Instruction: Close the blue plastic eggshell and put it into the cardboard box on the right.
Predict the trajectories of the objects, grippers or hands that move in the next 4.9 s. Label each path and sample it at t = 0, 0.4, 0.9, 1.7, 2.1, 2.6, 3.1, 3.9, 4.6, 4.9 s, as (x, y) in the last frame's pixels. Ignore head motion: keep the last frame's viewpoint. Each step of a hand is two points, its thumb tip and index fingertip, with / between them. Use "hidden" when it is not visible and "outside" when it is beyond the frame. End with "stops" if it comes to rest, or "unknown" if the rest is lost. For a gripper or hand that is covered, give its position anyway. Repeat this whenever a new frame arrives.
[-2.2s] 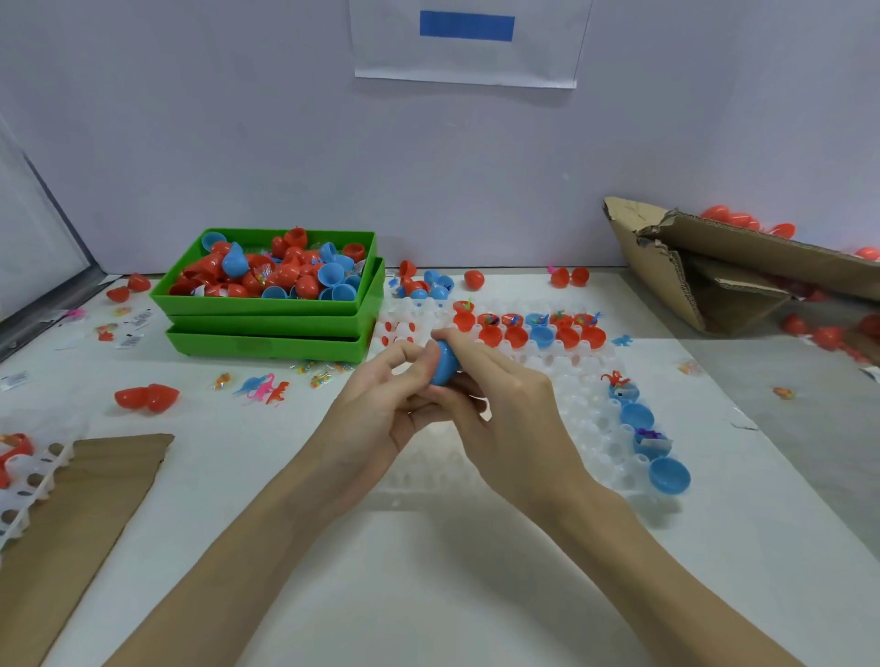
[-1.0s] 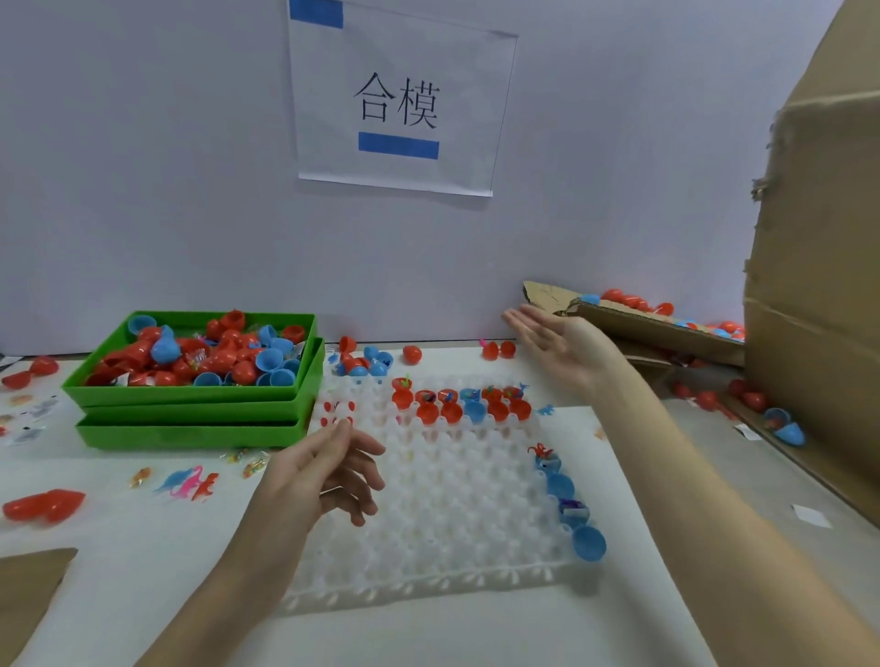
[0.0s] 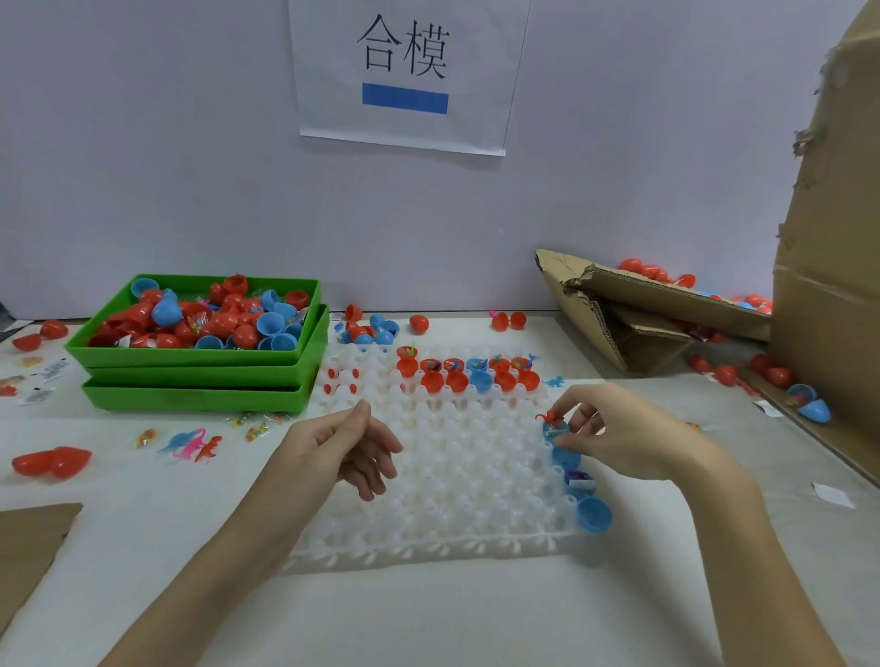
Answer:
blue plastic eggshell: (561, 444) (553, 414) (423, 458) (407, 413) (403, 411) (398, 402) (394, 405) (393, 402) (384, 396) (385, 396)
left hand: (365, 401)/(401, 450) (370, 402)/(401, 451) (418, 442)/(427, 410) (405, 432)/(404, 401) (388, 416)/(400, 391) (391, 415)/(399, 393) (396, 417)/(376, 362) (401, 430)/(384, 367) (385, 420)/(379, 363) (385, 423)/(373, 360)
right hand: (554, 438)/(546, 416) (547, 406)/(545, 388) (420, 442)/(414, 412) (422, 408)/(404, 395) (407, 407)/(405, 370) (408, 405)/(408, 379) (416, 396)/(407, 379) (407, 399)/(405, 362) (401, 412)/(398, 373) (399, 414)/(399, 375)

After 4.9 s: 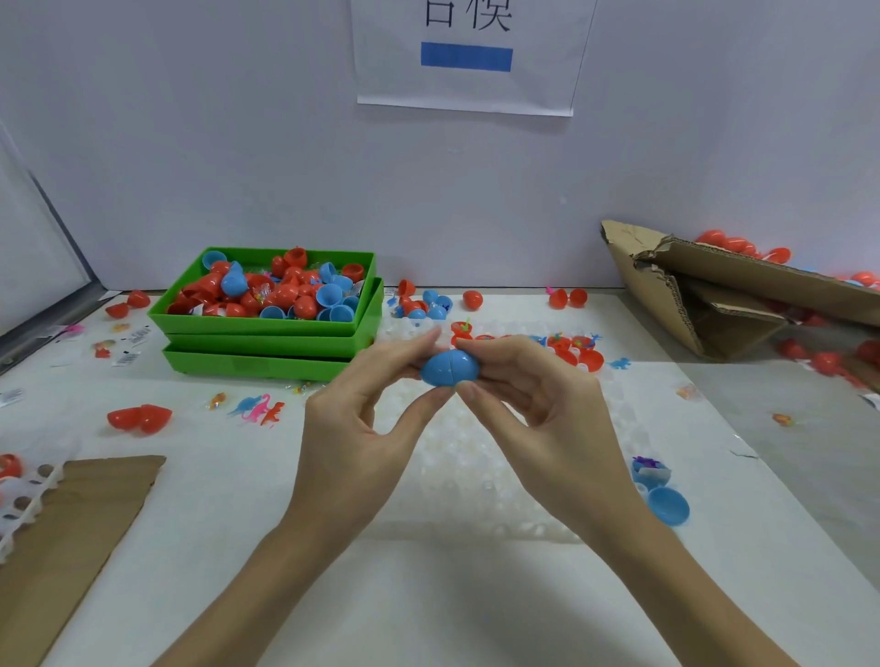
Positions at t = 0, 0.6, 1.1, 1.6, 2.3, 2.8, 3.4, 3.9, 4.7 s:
blue plastic eggshell: (450, 367) (431, 388) (433, 385) (437, 388) (434, 399) (433, 395) (430, 392) (411, 399) (449, 370)
left hand: (446, 396)/(434, 331) (446, 404)/(432, 343) (458, 391)/(452, 358) (461, 388)/(453, 360) (456, 391)/(456, 380) (461, 390)/(459, 380) (445, 391)/(451, 369) (422, 375)/(445, 382) (432, 372)/(441, 341)
right hand: (461, 388)/(461, 347) (431, 401)/(432, 391) (442, 390)/(403, 376) (444, 386)/(403, 379) (424, 399)/(384, 390) (423, 403)/(387, 391) (443, 391)/(401, 385) (421, 398)/(383, 392) (456, 387)/(459, 369)

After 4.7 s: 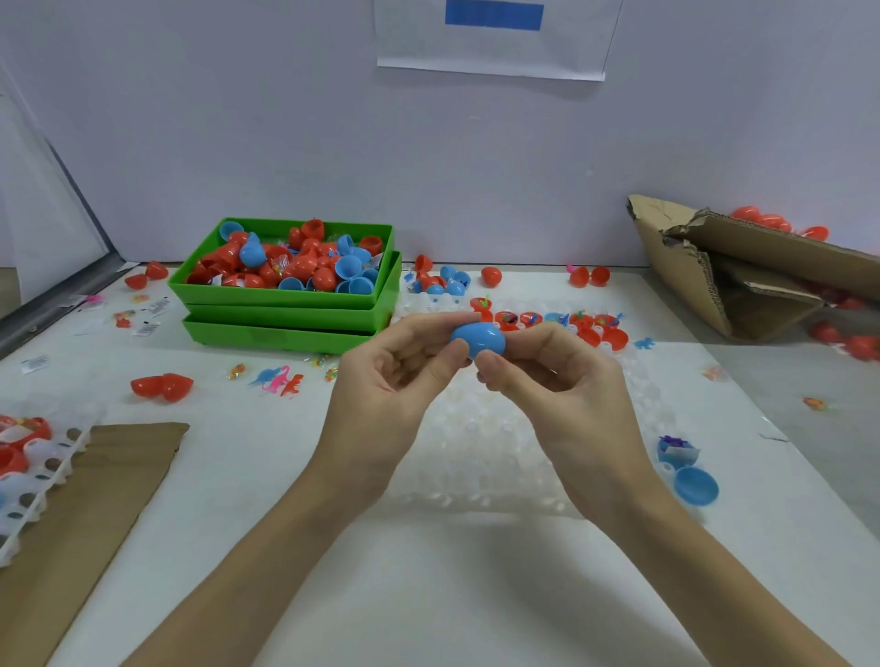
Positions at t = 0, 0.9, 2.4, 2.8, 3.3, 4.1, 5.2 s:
blue plastic eggshell: (477, 341) (466, 350) (294, 247) stops
blue plastic eggshell: (687, 470) (687, 470) (706, 480) (590, 381) (495, 362) (475, 356) (483, 344)
left hand: (458, 343)/(467, 313) (475, 360)/(466, 327) (677, 490)/(674, 479) (574, 407)/(576, 385) (502, 379)/(499, 340) (476, 357)/(483, 341) (482, 352)/(475, 308)
right hand: (484, 358)/(485, 341) (483, 374)/(472, 325) (659, 311)/(622, 312) (634, 305)/(594, 314) (514, 351)/(498, 336) (495, 364)/(487, 334) (492, 372)/(481, 318)

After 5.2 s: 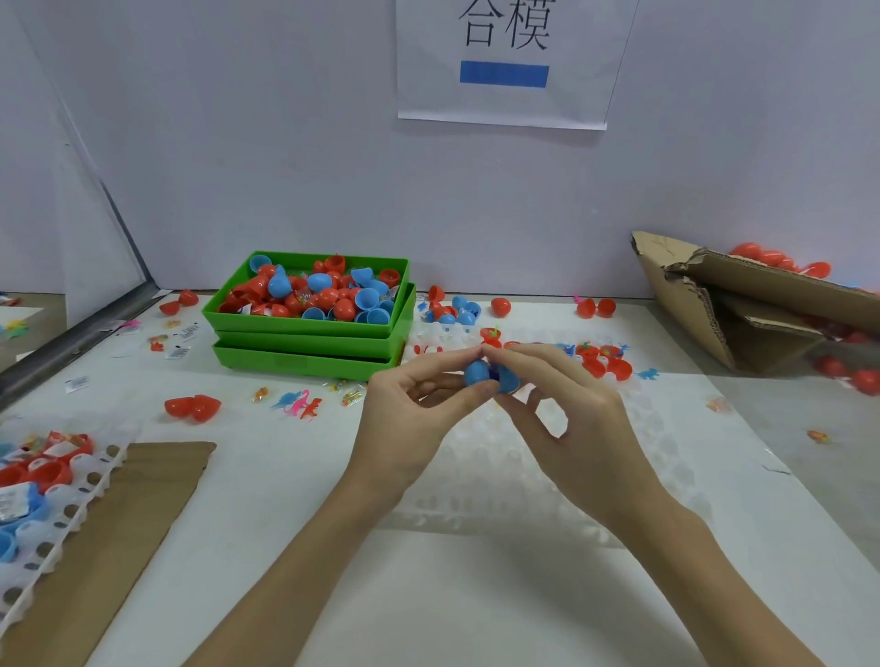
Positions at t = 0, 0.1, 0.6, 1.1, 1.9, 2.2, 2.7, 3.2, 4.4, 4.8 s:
blue plastic eggshell: (491, 375) (492, 374) (494, 377) (496, 366) (499, 382) (505, 389) (498, 386) (497, 385) (765, 248) (765, 248)
left hand: (491, 381)/(484, 341) (493, 379)/(488, 342) (493, 395)/(490, 346) (504, 383)/(492, 339) (515, 391)/(513, 327) (516, 411)/(518, 371) (517, 401)/(520, 364) (493, 384)/(511, 377) (474, 391)/(474, 408) (472, 388)/(474, 385)
right hand: (500, 400)/(490, 350) (501, 398)/(495, 349) (506, 396)/(505, 361) (480, 402)/(515, 326) (498, 394)/(461, 361) (515, 387)/(457, 383) (508, 371)/(457, 382) (512, 365)/(469, 380) (627, 280)/(609, 276) (570, 358)/(543, 359)

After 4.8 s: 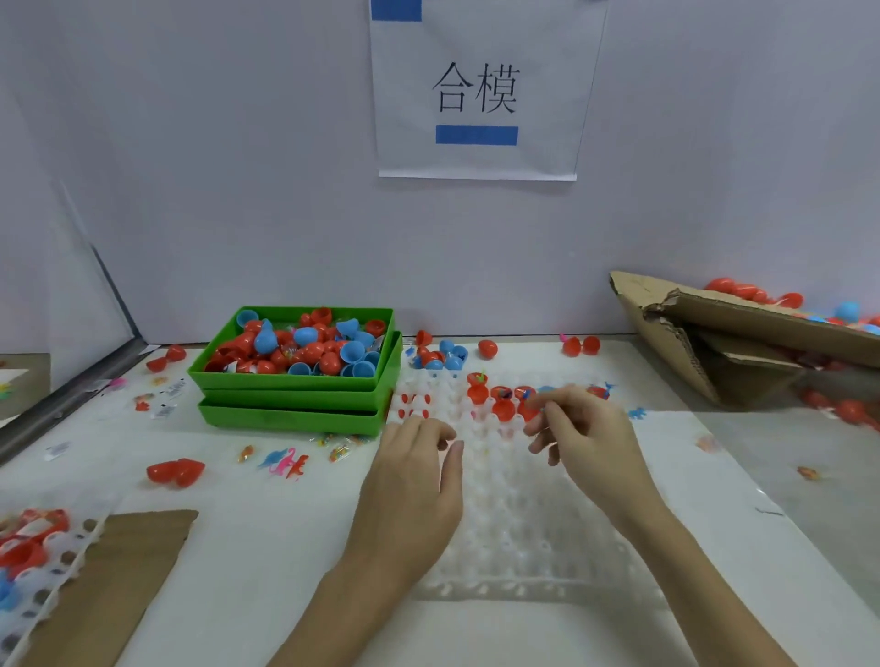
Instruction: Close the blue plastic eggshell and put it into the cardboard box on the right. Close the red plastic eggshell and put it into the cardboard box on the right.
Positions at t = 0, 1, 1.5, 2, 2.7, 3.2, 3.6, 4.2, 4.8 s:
red plastic eggshell: (477, 388) (477, 388) (477, 388) (477, 388) (476, 389) (484, 386) (486, 449) (477, 459) (468, 462)
left hand: (458, 442)/(459, 438) (433, 346)/(429, 336) (433, 349)/(429, 333) (458, 328)/(456, 344) (475, 383)/(469, 376) (476, 391)/(476, 390) (478, 474)/(482, 472) (484, 487)/(478, 479) (476, 478)/(483, 422)
right hand: (554, 406)/(527, 408) (543, 408)/(517, 414) (547, 408)/(521, 413) (556, 408)/(529, 412) (548, 403)/(537, 411) (562, 389)/(555, 397) (508, 411)/(512, 427) (490, 430)/(478, 442) (485, 439)/(472, 436)

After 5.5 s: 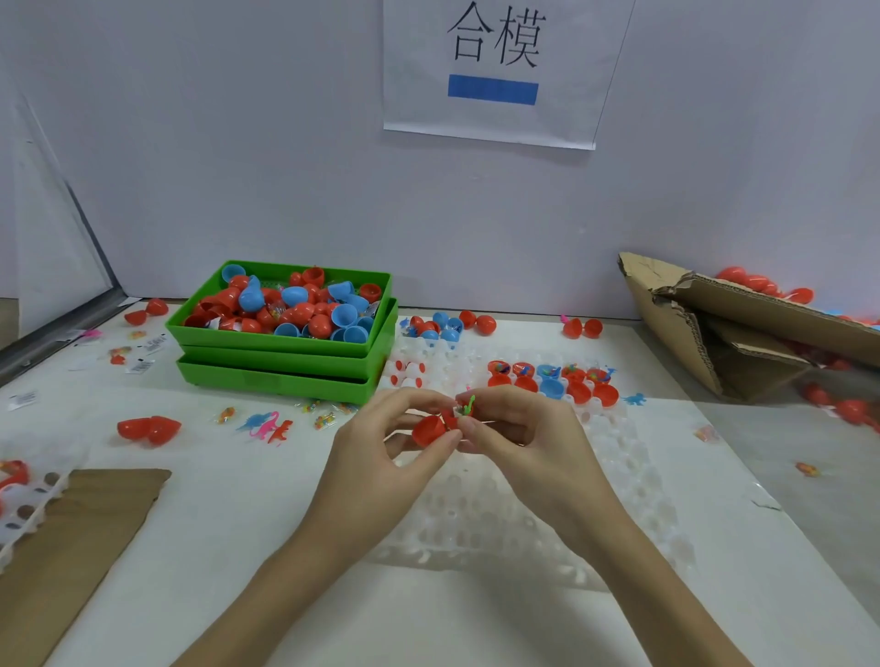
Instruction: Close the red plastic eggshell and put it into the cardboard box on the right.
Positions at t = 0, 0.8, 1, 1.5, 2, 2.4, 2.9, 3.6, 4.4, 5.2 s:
red plastic eggshell: (441, 425) (435, 426) (434, 421) (445, 416) (447, 397) (453, 401) (454, 401) (447, 403) (459, 401) (437, 410)
left hand: (458, 430)/(455, 408) (438, 420)/(449, 406) (437, 420)/(442, 409) (441, 427)/(438, 407) (441, 411)/(436, 364) (463, 419)/(446, 376) (465, 423)/(441, 374) (465, 418)/(441, 380) (463, 415)/(453, 392) (421, 380)/(457, 395)
right hand: (459, 421)/(456, 405) (442, 442)/(448, 410) (443, 439)/(451, 404) (451, 435)/(447, 395) (455, 417)/(454, 364) (437, 427)/(462, 363) (440, 425)/(468, 372) (446, 424)/(448, 376) (451, 415)/(437, 384) (423, 416)/(441, 403)

